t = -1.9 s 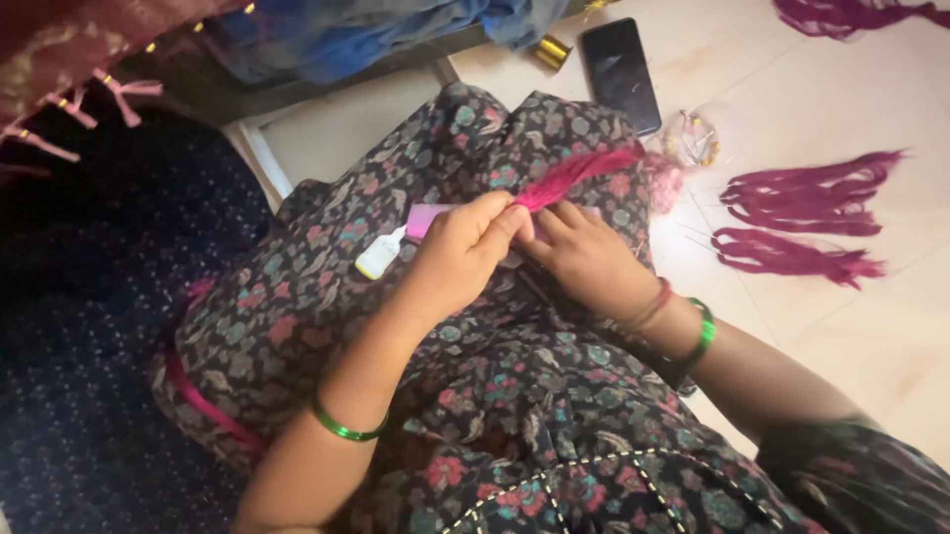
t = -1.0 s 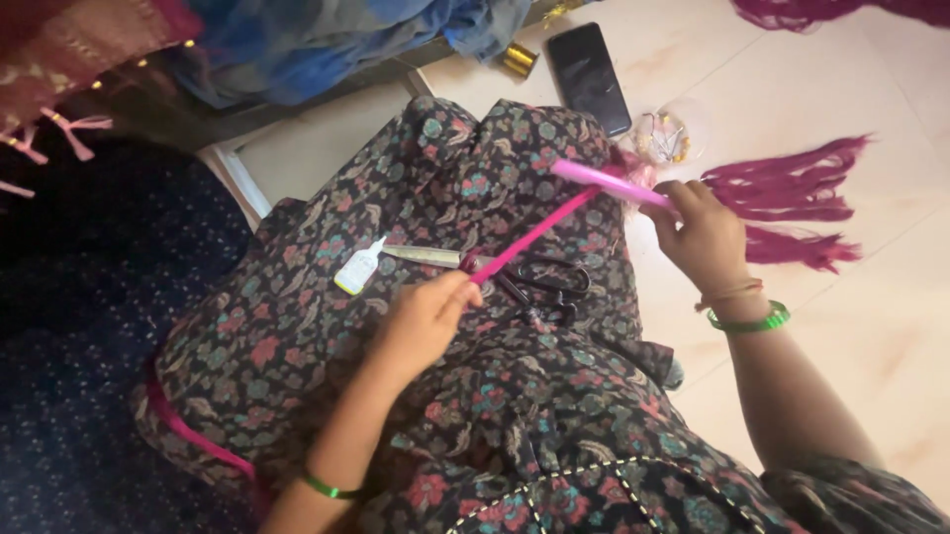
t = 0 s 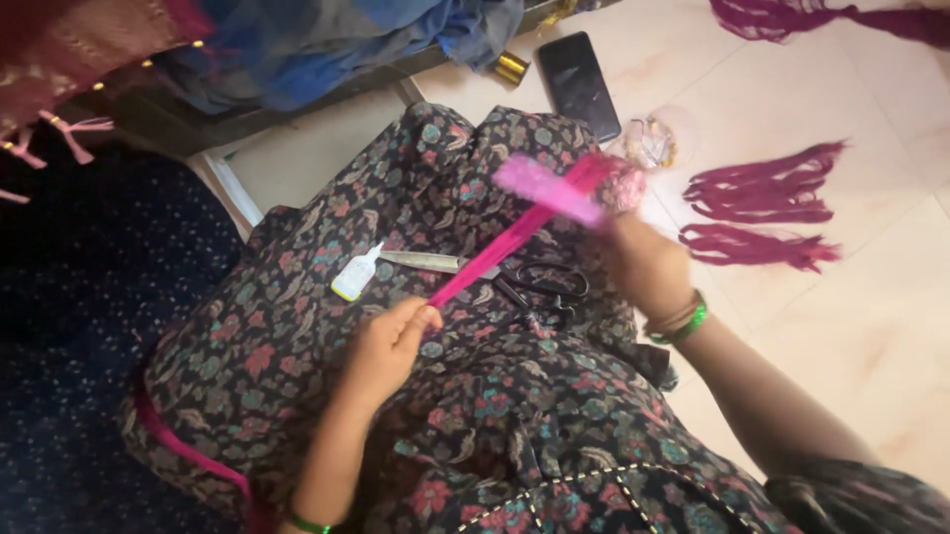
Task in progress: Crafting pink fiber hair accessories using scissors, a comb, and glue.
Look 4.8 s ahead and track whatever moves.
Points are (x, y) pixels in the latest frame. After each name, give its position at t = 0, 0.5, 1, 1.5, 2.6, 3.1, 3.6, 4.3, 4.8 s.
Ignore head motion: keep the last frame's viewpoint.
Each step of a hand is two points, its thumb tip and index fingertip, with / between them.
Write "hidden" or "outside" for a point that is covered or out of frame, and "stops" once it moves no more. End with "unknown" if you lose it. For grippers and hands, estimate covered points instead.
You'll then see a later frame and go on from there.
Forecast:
magenta fiber bundle: (497, 249) (497, 243) (461, 253) (359, 342) (197, 469) (232, 437) (239, 415) (289, 257) (271, 251)
pink plastic comb: (557, 193) (634, 156) (679, 147) (504, 210) (496, 205) stops
black-handled metal scissors: (497, 274) (497, 274) (497, 274) (497, 274) (497, 274) (497, 274) (490, 272) (452, 282) (428, 274)
left hand: (427, 311)/(432, 317) (399, 314)/(406, 323) (359, 324)/(368, 331) (291, 402)/(313, 409) (308, 350)/(271, 320) (346, 306)/(342, 303) (318, 254)/(310, 255) (266, 218)/(260, 228) (253, 206)/(250, 217)
right hand: (643, 220)/(635, 203) (649, 208)/(649, 198) (681, 205)/(684, 185) (429, 278)/(392, 275) (321, 324)/(323, 326) (393, 277)/(395, 270) (549, 318)/(525, 287) (496, 336)/(495, 331) (451, 326)/(465, 318)

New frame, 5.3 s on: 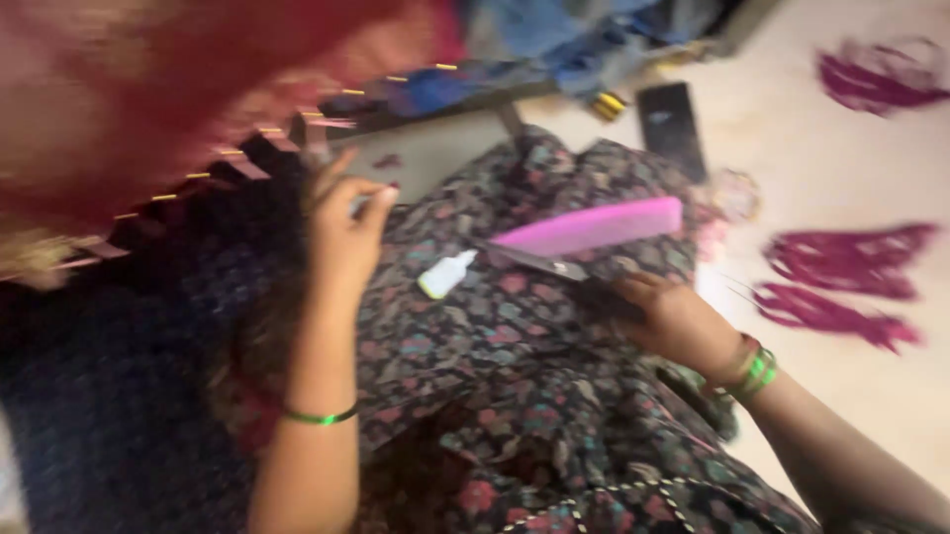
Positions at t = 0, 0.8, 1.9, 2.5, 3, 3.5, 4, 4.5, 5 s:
magenta fiber bundle: (267, 408) (323, 340) (327, 341) (317, 355) (320, 394) (389, 391) (456, 389) (463, 386) (461, 380)
black-handled metal scissors: (579, 277) (553, 267) stops
left hand: (391, 195)/(377, 195) (417, 221)/(406, 222) (436, 239)/(424, 239) (435, 242)/(424, 243) (490, 297)/(495, 299) unknown
right hand: (618, 326)/(612, 284) (744, 181)/(751, 184) (769, 196)/(778, 144) (807, 180)/(797, 168) (677, 163)/(670, 148) (552, 206)/(548, 179) (508, 317)/(504, 306) (492, 330)/(487, 318) (491, 330)/(484, 318)

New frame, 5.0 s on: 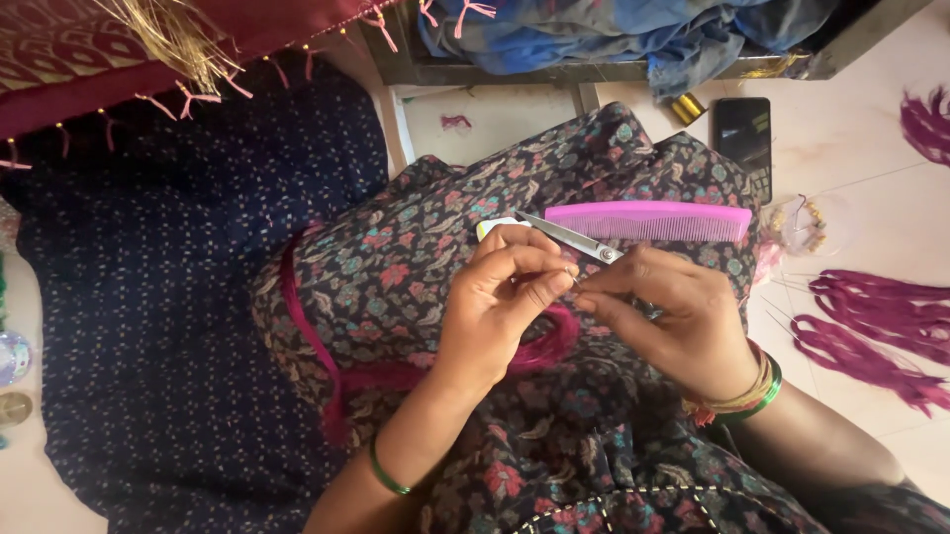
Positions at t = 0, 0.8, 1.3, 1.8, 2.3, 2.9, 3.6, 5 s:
magenta fiber bundle: (549, 344) (561, 342) (579, 278) (592, 258) (528, 266) (442, 224) (462, 223) (595, 248)
thin metal needle: (576, 280) hidden hidden hidden (629, 274) (638, 305) hidden (528, 277)
left hand: (565, 279)/(567, 273) (575, 304)/(573, 288) (572, 294)/(572, 289) (577, 296)/(582, 283) (434, 289)/(443, 266) (544, 275)/(541, 224) (570, 285)/(560, 268) (507, 262)/(495, 252)
right hand: (592, 302)/(590, 289) (593, 279)/(587, 270) (621, 242)/(620, 242) (678, 187)/(685, 152) (652, 250)/(649, 247) (608, 274)/(601, 269) (590, 265)/(586, 265) (747, 206)/(742, 189)

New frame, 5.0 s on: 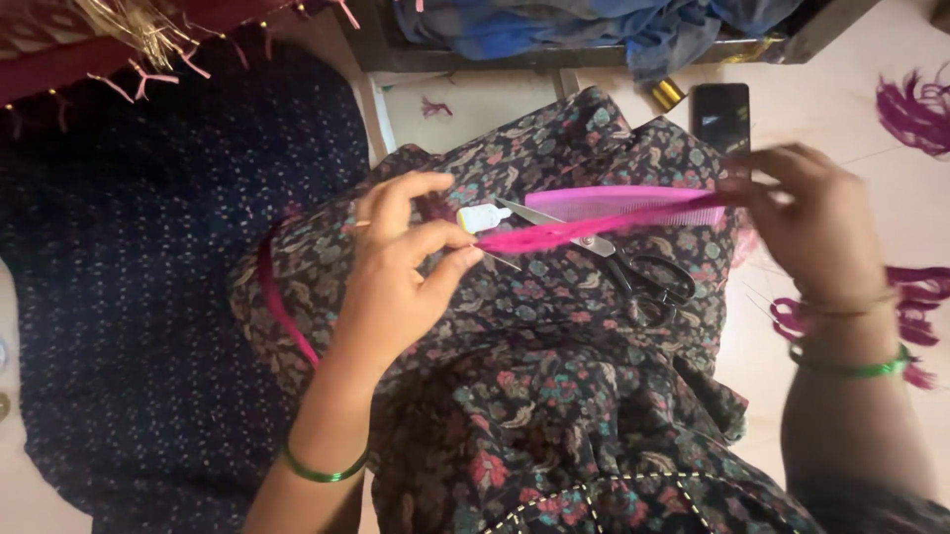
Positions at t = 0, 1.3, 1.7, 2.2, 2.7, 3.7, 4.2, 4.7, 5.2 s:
magenta fiber bundle: (572, 231) (513, 281) (521, 235) (625, 235) (556, 210) (484, 204) (686, 110) (712, 221) (663, 220)
pink plastic comb: (623, 203) (623, 203) (623, 203) (623, 203) (617, 206) (609, 209) (900, 181) (837, 200) (717, 217)
thin metal needle: (502, 261) hidden hidden hidden (473, 118) (393, 166) (714, 148) (617, 243) (619, 264)
left hand: (480, 247)/(468, 237) (506, 210)/(508, 228) (465, 246)/(462, 248) (598, 235)/(592, 200) (503, 176)/(505, 175) (412, 212)/(406, 221) (699, 187)/(681, 189) (611, 213)/(594, 216) (609, 235)/(598, 242)
right hand: (723, 185)/(717, 168) (537, 263)/(525, 252) (586, 221)/(579, 211) (620, 201)/(620, 169) (616, 213)/(603, 214) (651, 212)/(647, 182) (855, 256)/(848, 227) (858, 239)/(833, 232) (769, 267)/(773, 264)

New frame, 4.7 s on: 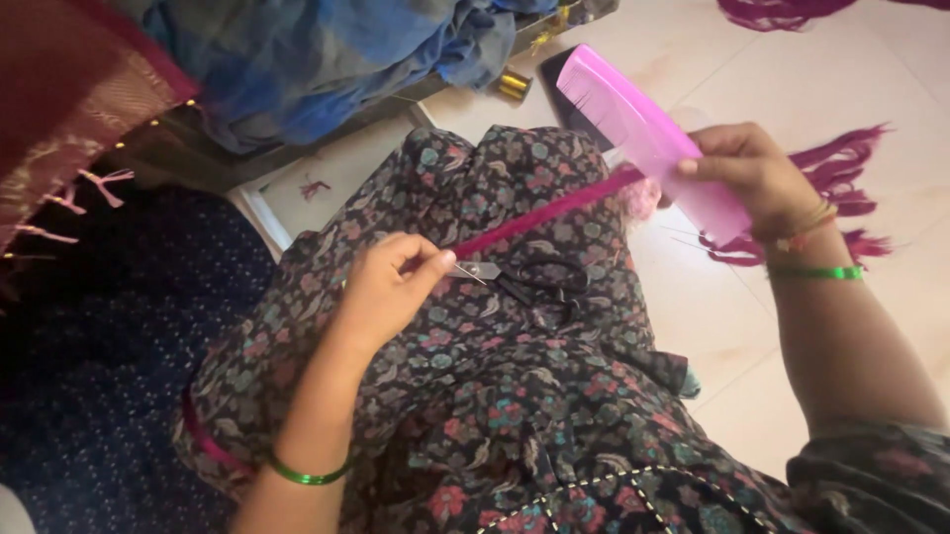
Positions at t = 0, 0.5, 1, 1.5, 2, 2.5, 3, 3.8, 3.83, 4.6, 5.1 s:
magenta fiber bundle: (542, 217) (515, 225) (535, 239) (521, 248) (522, 249) (521, 259) (523, 257) (512, 250) (509, 253) (511, 258) (497, 262)
pink plastic comb: (650, 141) (580, 188) (581, 173) (637, 129) (571, 153) (559, 183) (561, 186) (588, 138) (565, 172) (604, 154) (566, 193)
thin metal needle: (471, 274) (496, 282) (506, 309) (467, 327) (467, 327) (476, 333) (486, 340) (460, 343) (459, 344) (447, 347) (441, 341)
left hand: (448, 253)/(440, 259) (474, 262)/(470, 271) (490, 291)/(485, 296) (450, 309)/(446, 312) (446, 312)/(444, 313) (468, 318)/(463, 319) (468, 325)/(464, 328) (440, 329)/(437, 332) (439, 329)/(437, 331) (429, 335)/(426, 335) (419, 330)/(418, 330)
right hand: (679, 170)/(661, 170) (644, 213)/(646, 209) (618, 199)/(625, 183) (639, 191)/(647, 186) (627, 184)/(634, 176) (606, 219)/(609, 195) (604, 217)/(611, 202) (618, 199)/(630, 202) (606, 218)/(621, 217) (641, 208)/(641, 208) (632, 233)/(626, 226)

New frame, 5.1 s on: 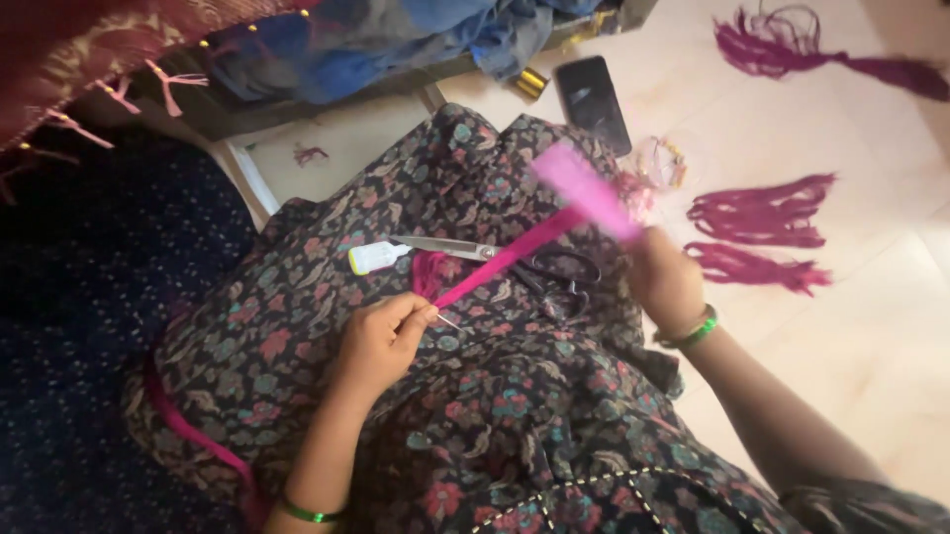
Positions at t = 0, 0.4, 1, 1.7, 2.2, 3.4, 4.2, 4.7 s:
magenta fiber bundle: (517, 249) (505, 247) (513, 227) (369, 302) (390, 284) (589, 151) (525, 173) (530, 206)
pink plastic comb: (588, 193) (579, 207) (673, 166) (518, 270) stops
thin metal needle: (448, 322) (440, 317) (425, 308) (416, 282) (414, 284) hidden hidden hidden
left hand: (429, 308)/(425, 308) (416, 302)/(412, 304) (395, 293)/(392, 296) (357, 264)/(370, 274) (377, 260)/(387, 279) (423, 267)/(431, 277) (421, 232)/(408, 185) (499, 197)/(477, 166)
right hand: (645, 241)/(640, 233) (646, 234)/(646, 233) (687, 214)/(688, 205) (466, 255)/(449, 227) (429, 266)/(427, 263) outside (542, 111)/(562, 99) (519, 146)/(523, 127)

